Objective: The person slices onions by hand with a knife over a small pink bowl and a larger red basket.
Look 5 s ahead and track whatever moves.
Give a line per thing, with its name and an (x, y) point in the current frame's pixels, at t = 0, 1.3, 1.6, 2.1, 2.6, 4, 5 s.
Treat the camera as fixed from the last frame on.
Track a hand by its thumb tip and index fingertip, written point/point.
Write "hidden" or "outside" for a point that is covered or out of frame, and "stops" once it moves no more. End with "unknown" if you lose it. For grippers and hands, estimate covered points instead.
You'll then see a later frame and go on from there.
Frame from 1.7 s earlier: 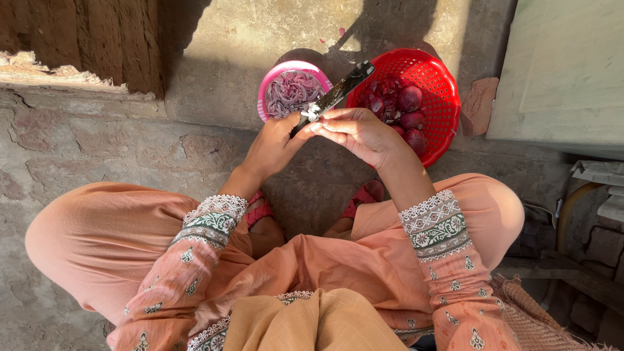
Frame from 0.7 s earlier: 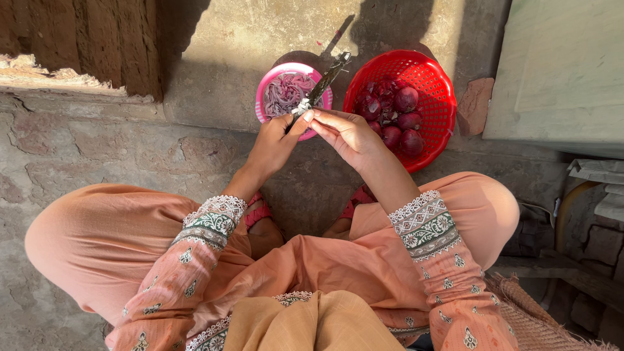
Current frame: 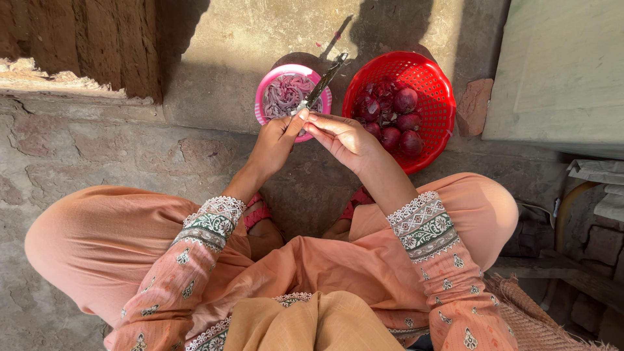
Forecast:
black-handled kitchen knife: (316, 93) (310, 91) (311, 91) (315, 92) (310, 93) (302, 84) (304, 92)
left hand: (303, 113)/(303, 136) (306, 115)/(292, 143) (303, 114)/(297, 141) (304, 114)/(296, 139) (302, 119)/(287, 134) (297, 121)/(278, 117) (289, 99)/(271, 131)

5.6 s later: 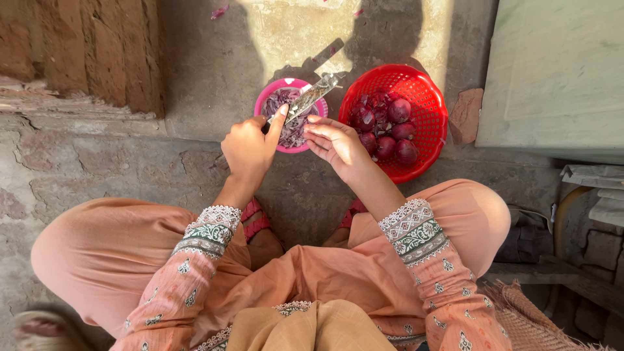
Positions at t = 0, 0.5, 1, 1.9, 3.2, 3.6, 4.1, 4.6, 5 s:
black-handled kitchen knife: (304, 100) (301, 101) (299, 103) (304, 99) (305, 104) (303, 98) (291, 95) (290, 91) (287, 90)
left hand: (285, 110)/(267, 137) (293, 117)/(268, 136) (296, 124)/(268, 135) (301, 124)/(289, 138) (299, 126)/(280, 140) (286, 111)/(276, 132) (288, 115)/(266, 127) (290, 115)/(264, 126) (283, 115)/(264, 127)
right hand: (315, 128)/(311, 119) (313, 130)/(311, 117) (312, 122)/(309, 117) (313, 118)/(307, 110) (317, 120)/(312, 116) (322, 119)/(319, 113) (317, 122)/(313, 116) (276, 130)/(275, 127) (288, 126)/(287, 119)

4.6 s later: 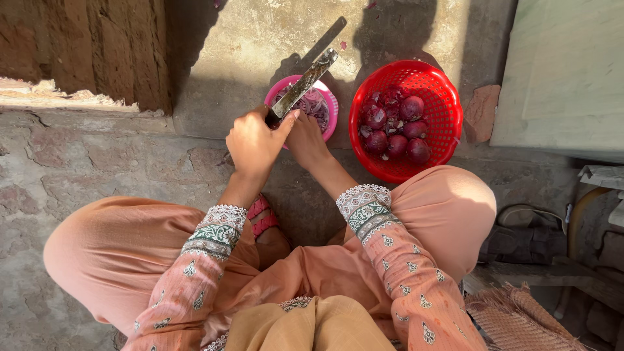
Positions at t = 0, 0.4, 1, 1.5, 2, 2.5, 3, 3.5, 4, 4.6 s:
black-handled kitchen knife: (298, 90) (296, 88) (305, 97) (316, 90) (316, 86) (317, 89) (317, 90) (318, 91) (316, 91) (309, 94)
left hand: (298, 114)/(271, 125) (292, 114)/(272, 126) (304, 115)/(299, 140) (304, 113)/(302, 146) (310, 112)/(309, 142) (310, 114)/(308, 143) (307, 115)/(304, 147) (305, 116)/(305, 147) (304, 117)/(302, 147) (304, 119)/(306, 143)
right hand: (283, 129)/(283, 126) (296, 125)/(295, 117) (318, 117)/(312, 110) (319, 120)/(311, 112) (319, 121)/(312, 113) (318, 122)/(314, 112) (317, 124)/(314, 112) (315, 125)/(315, 112) (315, 126)/(315, 114) (312, 128)/(315, 109)

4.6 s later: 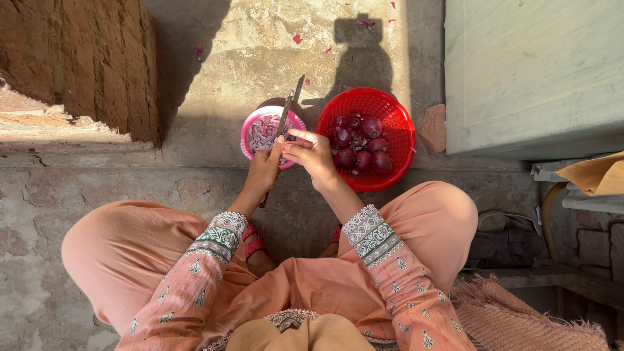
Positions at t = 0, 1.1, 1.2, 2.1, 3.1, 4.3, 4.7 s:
black-handled kitchen knife: (283, 118) (269, 123) (268, 119) (271, 114) (272, 117) stops
left hand: (279, 139)/(284, 162) (264, 143)/(249, 148) (264, 145)/(248, 148) (256, 127)/(249, 143) (267, 141)/(250, 144) (261, 144)/(252, 139) (262, 145)/(253, 140)
right hand: (287, 147)/(289, 131) (291, 142)/(291, 138) (290, 144)/(290, 140) (294, 145)/(291, 138) (296, 145)/(289, 132) (292, 145)/(289, 139) (290, 158)/(291, 148)

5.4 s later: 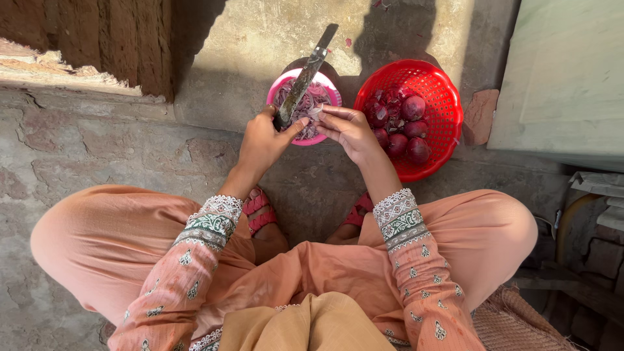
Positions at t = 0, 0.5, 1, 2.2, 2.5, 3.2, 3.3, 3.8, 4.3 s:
black-handled kitchen knife: (298, 89) (319, 92) (326, 96) (329, 94) (321, 88) (325, 98) (328, 98) (320, 91) (324, 97)
left hand: (307, 123)/(285, 120) (314, 126)/(305, 122) (322, 127)/(309, 125) (313, 119)/(304, 135) (312, 120)/(314, 114) (314, 123)/(307, 133) (315, 121)/(305, 134) (312, 119)/(313, 116) (316, 128)/(308, 129)
right hand: (325, 116)/(319, 108) (330, 113)/(320, 112) (336, 116)/(327, 114) (330, 116)/(323, 114) (331, 115)/(321, 110) (331, 122)/(322, 119) (331, 121)/(322, 118) (328, 117)/(320, 113) (324, 126)/(315, 124)

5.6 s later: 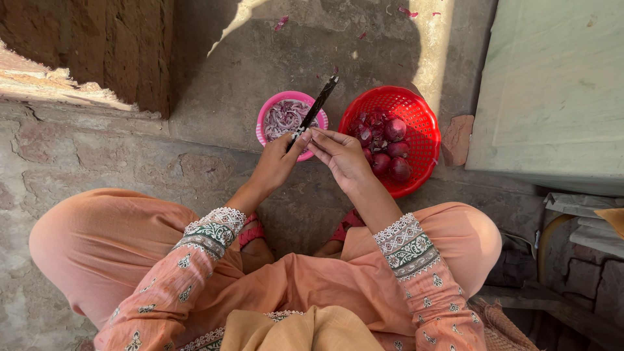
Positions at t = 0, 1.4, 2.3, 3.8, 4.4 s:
left hand: (306, 134)/(296, 153) (302, 132)/(298, 156) (303, 131)/(301, 154) (298, 137)/(282, 138) (298, 130)/(277, 139)

